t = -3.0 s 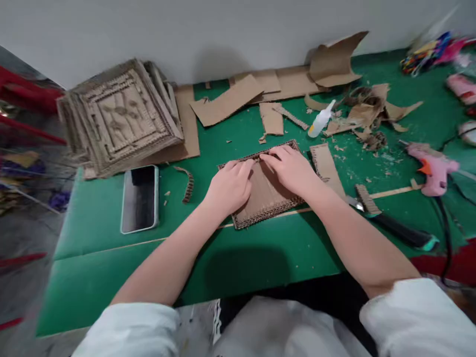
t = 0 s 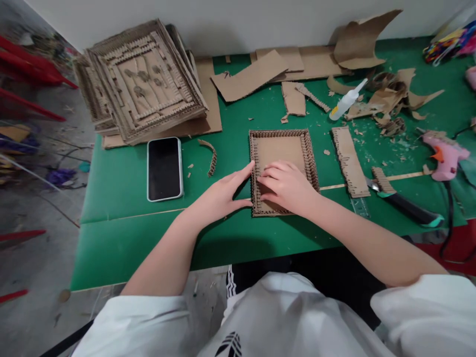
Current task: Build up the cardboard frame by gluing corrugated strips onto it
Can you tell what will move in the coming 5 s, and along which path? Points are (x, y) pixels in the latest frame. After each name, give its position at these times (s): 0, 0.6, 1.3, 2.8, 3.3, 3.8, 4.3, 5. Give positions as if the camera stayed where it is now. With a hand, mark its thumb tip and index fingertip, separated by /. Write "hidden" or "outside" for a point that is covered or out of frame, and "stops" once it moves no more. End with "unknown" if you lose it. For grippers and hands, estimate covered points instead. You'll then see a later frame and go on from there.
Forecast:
right hand: (261, 197)/(258, 183) (258, 193)/(258, 190) (258, 203)/(261, 202) (269, 173)/(257, 173) (271, 145)/(259, 144) (262, 139)/(258, 142) (264, 136)/(261, 139) (262, 145)/(261, 150)

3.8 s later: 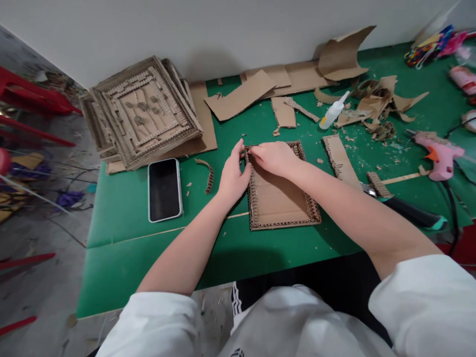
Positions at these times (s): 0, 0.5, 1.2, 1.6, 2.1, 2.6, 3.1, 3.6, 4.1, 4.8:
left hand: (248, 164)/(244, 140) (248, 163)/(243, 139) (246, 164)/(243, 143) (246, 166)/(244, 147) (247, 166)/(244, 148) (247, 167)/(245, 147) (249, 166)/(246, 147) (248, 167)/(246, 147) (243, 178)/(250, 165) (257, 199)/(263, 188)
right hand: (256, 154)/(253, 156) (257, 151)/(255, 153) (255, 160)/(256, 163) (255, 170)/(257, 173) (253, 195)/(260, 193) (257, 216)/(260, 213) (257, 218)/(260, 217) (267, 204)/(267, 206) (365, 176)/(362, 170) (342, 164)/(354, 142)

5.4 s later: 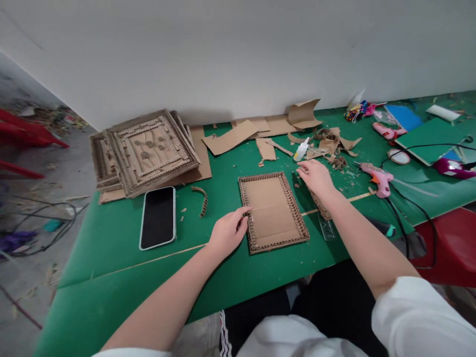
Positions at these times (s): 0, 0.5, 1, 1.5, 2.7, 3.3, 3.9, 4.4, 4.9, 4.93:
long corrugated strip: (280, 148) (274, 146) (258, 174) (255, 210) (413, 153) (380, 154) (318, 163) (270, 176) (263, 182) (263, 182)
short curved corrugated strip: (205, 198) (205, 198) (205, 198) (205, 198) (221, 188) (225, 192) stops
left hand: (245, 218)/(251, 209) (243, 217)/(250, 210) (238, 211)/(240, 197) (246, 217)/(248, 217) (219, 200)/(218, 192) (227, 201)/(223, 192) (228, 200)/(224, 189) (225, 201)/(222, 190) (224, 202)/(220, 186) (224, 202)/(220, 186)
right hand: (298, 170)/(296, 165) (277, 151)/(277, 145) (269, 171)/(264, 172) (267, 203)/(257, 207) (393, 168)/(386, 168) (391, 172)/(378, 182) (336, 173)/(336, 175) (288, 174)/(289, 175) (279, 178)/(278, 175) (279, 177)/(277, 175)

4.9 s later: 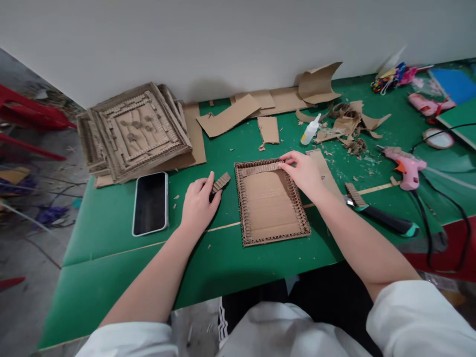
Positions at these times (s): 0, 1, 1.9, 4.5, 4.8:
long corrugated strip: (263, 169) (261, 168) (264, 168) (268, 173) (283, 172)
flat cardboard piece with ragged edge: (324, 173) (324, 173) (321, 178) (360, 176) (360, 176)
left hand: (219, 190)/(215, 172) (249, 180)/(245, 173) (252, 184)/(252, 178) (248, 180)/(253, 181) (260, 179)/(262, 177)
right hand: (281, 163)/(280, 161) (288, 167)/(279, 165) (313, 183)/(322, 160) unknown

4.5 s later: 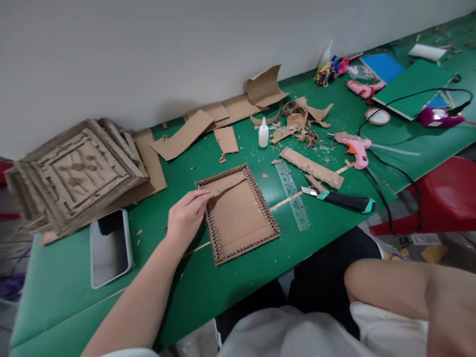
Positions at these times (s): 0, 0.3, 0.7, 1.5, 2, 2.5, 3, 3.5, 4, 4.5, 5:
long corrugated strip: (227, 184) (231, 184) (241, 213) (245, 207) stops
left hand: (206, 197)/(214, 197) (208, 197)/(210, 194) (234, 224)/(245, 228) (242, 209)/(239, 192) (245, 212)/(250, 206) (241, 208)/(243, 201) (246, 212)/(247, 206) (244, 211)/(246, 204) (245, 213)/(249, 207) (245, 212)/(247, 207) (245, 210)/(242, 204)

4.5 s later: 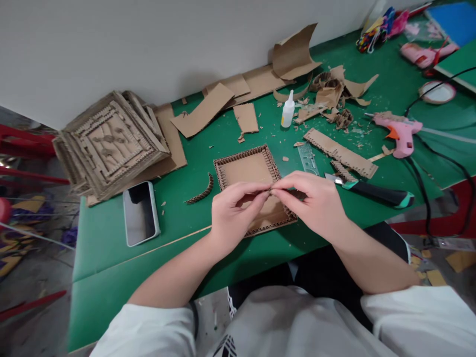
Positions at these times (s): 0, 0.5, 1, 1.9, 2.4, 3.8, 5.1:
left hand: (268, 193)/(271, 187) (268, 191)/(265, 184) (270, 193)/(267, 188) (271, 194)/(266, 188) (269, 191)/(265, 185) (271, 193)/(258, 186) (271, 192)/(256, 181)

